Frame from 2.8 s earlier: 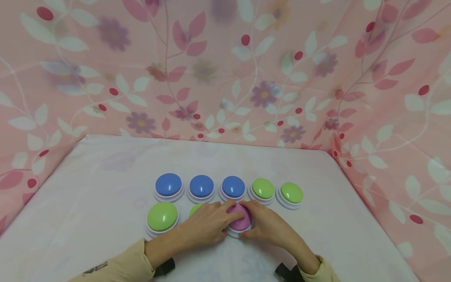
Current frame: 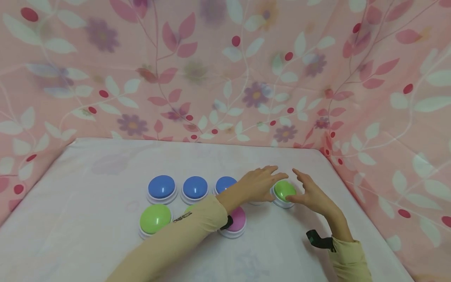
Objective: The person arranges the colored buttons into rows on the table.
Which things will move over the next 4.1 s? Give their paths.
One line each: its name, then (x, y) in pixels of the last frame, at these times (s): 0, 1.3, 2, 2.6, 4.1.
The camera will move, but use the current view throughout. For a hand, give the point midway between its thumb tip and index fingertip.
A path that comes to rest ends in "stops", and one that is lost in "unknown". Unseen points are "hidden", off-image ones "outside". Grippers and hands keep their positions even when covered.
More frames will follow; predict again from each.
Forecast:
green push button: (284, 192) (287, 194) (287, 195) (288, 187) (271, 202)
left hand: (280, 188) (285, 197) (284, 197) (283, 192) (266, 216)
right hand: (289, 184) (280, 194) (281, 196) (283, 188) (267, 204)

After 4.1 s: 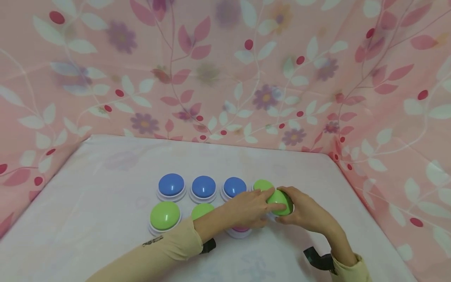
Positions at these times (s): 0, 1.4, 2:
green push button: (280, 204) (271, 220) (272, 221)
left hand: (274, 217) (268, 234) (269, 235)
right hand: (274, 206) (267, 222) (267, 222)

